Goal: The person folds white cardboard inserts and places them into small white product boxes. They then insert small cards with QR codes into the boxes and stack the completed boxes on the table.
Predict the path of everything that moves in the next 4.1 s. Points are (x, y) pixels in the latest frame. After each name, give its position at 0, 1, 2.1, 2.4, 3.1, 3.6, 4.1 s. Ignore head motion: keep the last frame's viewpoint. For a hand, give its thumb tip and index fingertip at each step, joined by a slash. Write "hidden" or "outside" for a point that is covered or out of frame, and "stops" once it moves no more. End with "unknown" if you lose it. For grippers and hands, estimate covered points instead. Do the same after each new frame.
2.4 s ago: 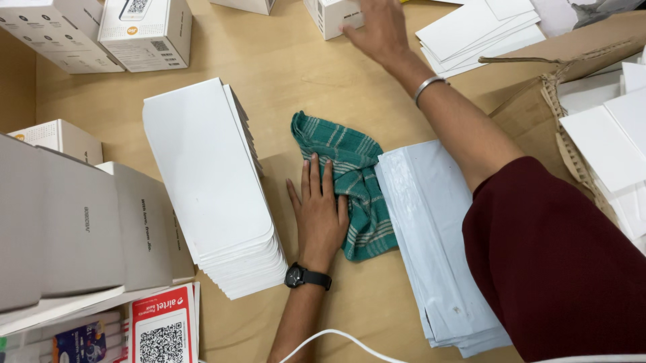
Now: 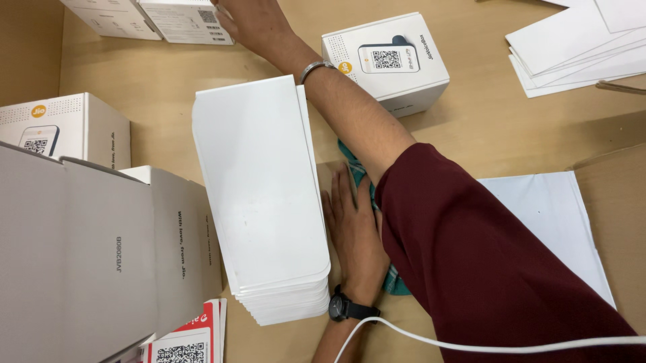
white Jio product box with QR code picture: hidden outside (244, 26) (277, 35) (280, 38) (270, 41) (274, 43)
left hand: (385, 205)/(364, 173) (408, 207)/(370, 172) (377, 211)/(372, 175) (388, 209)/(367, 177) (321, 117)/(290, 115) (318, 121)/(290, 123) (317, 120)/(288, 126)

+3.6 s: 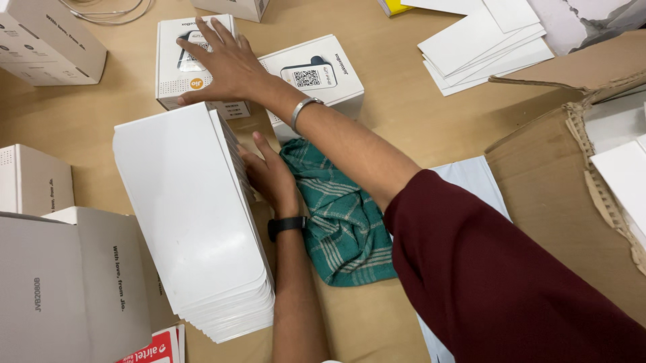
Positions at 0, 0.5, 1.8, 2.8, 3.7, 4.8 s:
white Jio product box with QR code picture: (200, 64) (203, 65) (175, 63) (129, 85) (71, 119) (71, 119)
left hand: (256, 134)/(233, 139) (255, 133)/(232, 142) (264, 131)/(243, 138) (271, 127)/(231, 125) (277, 133)/(245, 131) (283, 138)/(265, 132)
right hand: (186, 106)/(179, 35) (207, 112)/(184, 44) (203, 96)/(192, 48) (166, 88)/(159, 68) (77, 120)/(33, 130) (35, 192)/outside

